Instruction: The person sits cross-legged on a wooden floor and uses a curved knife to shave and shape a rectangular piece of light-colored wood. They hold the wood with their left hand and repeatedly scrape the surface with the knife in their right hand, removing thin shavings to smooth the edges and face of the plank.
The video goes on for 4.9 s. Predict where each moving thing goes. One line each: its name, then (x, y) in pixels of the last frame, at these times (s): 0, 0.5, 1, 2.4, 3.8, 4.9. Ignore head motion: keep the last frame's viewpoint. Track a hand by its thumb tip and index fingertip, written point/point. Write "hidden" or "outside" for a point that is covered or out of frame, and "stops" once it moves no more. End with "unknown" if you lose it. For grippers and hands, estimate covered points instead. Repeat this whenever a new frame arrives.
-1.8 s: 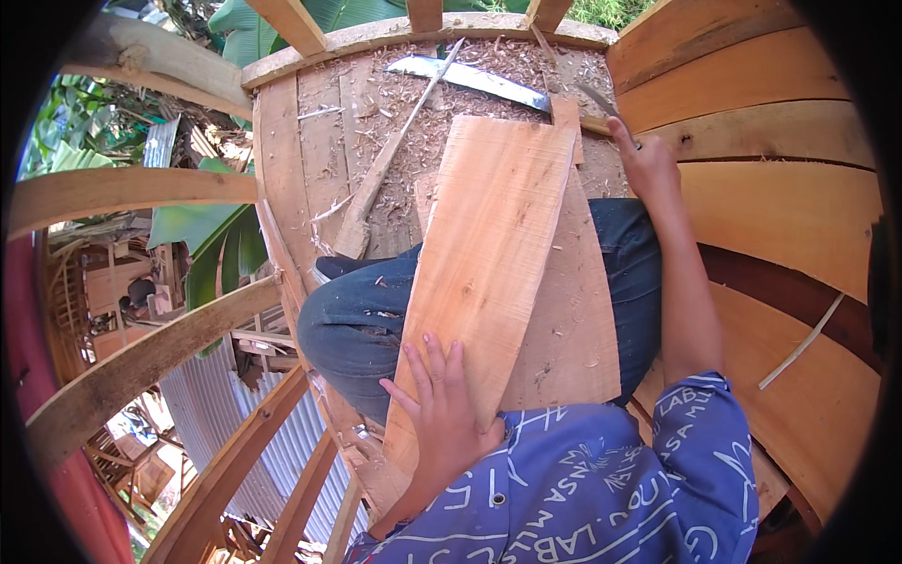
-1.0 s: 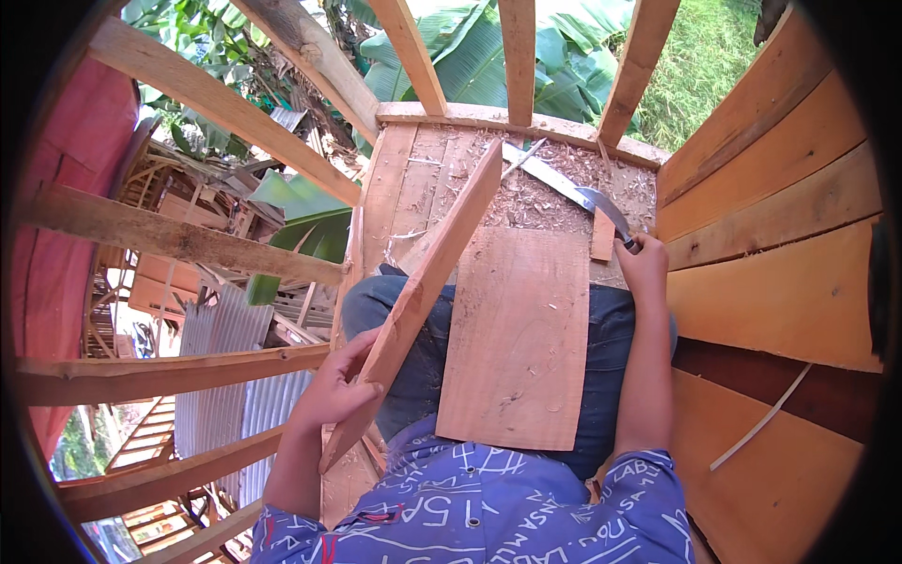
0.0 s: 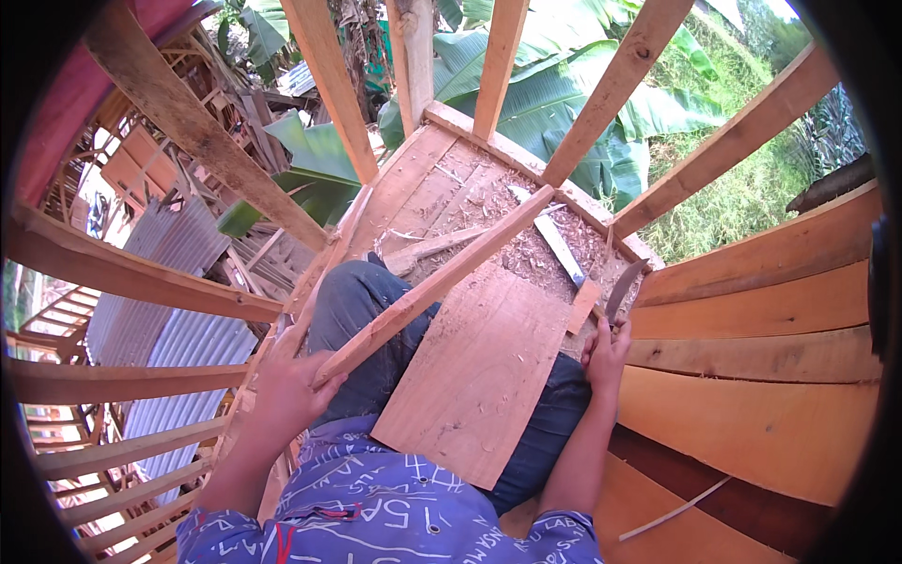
long light wooden plank: (440, 285) (446, 289) (461, 320) (466, 331) (467, 335) (465, 340)
curved dark-bladed knife: (617, 296) (578, 267) (520, 303) (607, 319) (518, 331) (520, 328)
right hand: (606, 318)/(602, 318) (569, 319)/(564, 293) (530, 349)/(523, 330) (567, 363)/(558, 341) (521, 378)/(513, 359) (518, 373)/(496, 362)

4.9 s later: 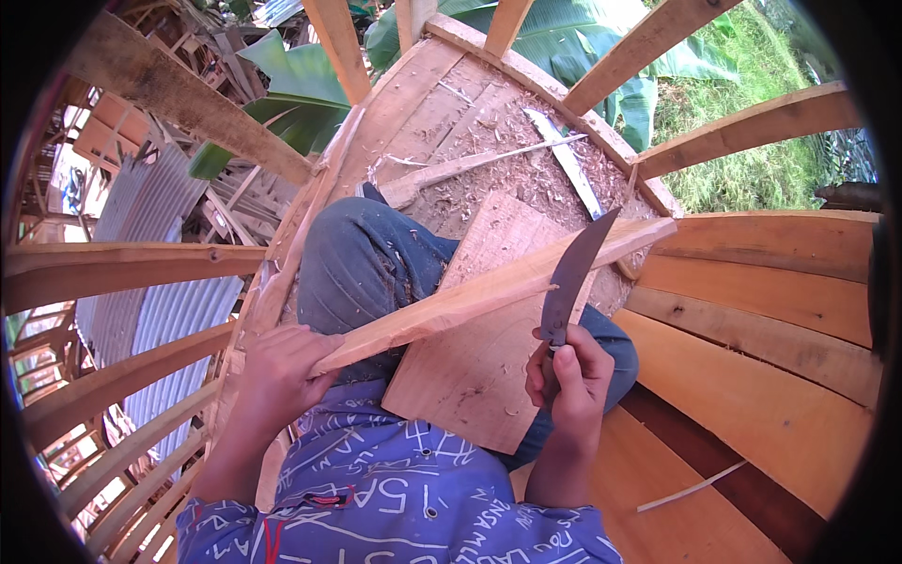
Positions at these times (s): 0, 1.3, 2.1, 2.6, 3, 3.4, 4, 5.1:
curved dark-bladed knife: (565, 288) (549, 295) (591, 304) (549, 306) (554, 304) (538, 294) (545, 301) (535, 302)
right hand: (562, 345)/(534, 328) (552, 349)/(540, 323) (575, 357)/(559, 335) (547, 361)/(522, 347) (566, 358)/(523, 356) (538, 349)/(516, 333) (546, 348)/(503, 353) (545, 351)/(520, 334)

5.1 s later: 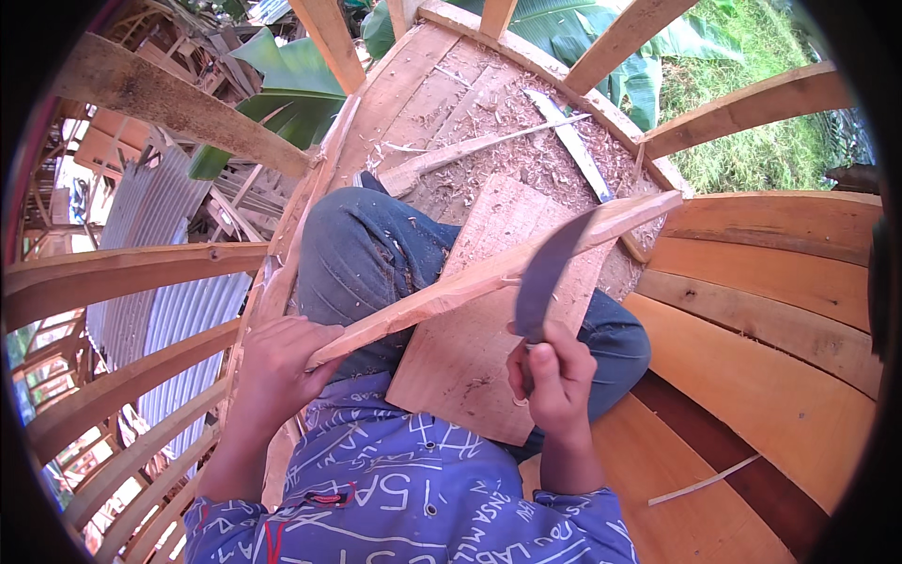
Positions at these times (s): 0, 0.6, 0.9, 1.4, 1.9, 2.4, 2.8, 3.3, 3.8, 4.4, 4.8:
curved dark-bladed knife: (538, 289) (503, 284) (540, 277) (541, 280) (631, 285) (531, 276) (537, 281) (539, 276) (607, 267) (493, 280) (571, 277)
right hand: (550, 340)/(524, 323) (533, 338)/(505, 321) (543, 330)/(524, 309) (544, 334)/(518, 312) (607, 333)/(563, 317) (544, 334)/(519, 314) (542, 334)/(517, 313) (553, 328)/(506, 324) (584, 313)/(546, 296) (530, 346)/(505, 332) (543, 338)/(523, 324)

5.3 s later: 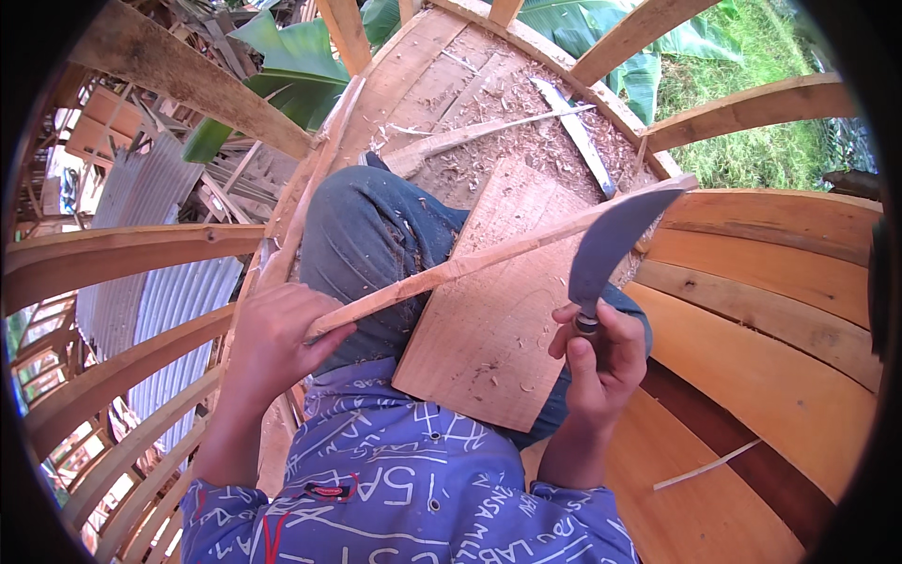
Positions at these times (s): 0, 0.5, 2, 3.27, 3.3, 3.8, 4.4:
curved dark-bladed knife: (596, 262) (564, 269) (561, 256) (551, 265) (561, 266) (554, 255) (519, 299)
right hand: (564, 341)/(589, 304) (556, 344)/(567, 317) (565, 342)/(584, 302) (537, 349)/(542, 310) (529, 352)/(530, 313) (550, 341)/(569, 306) (519, 380)/(514, 338)

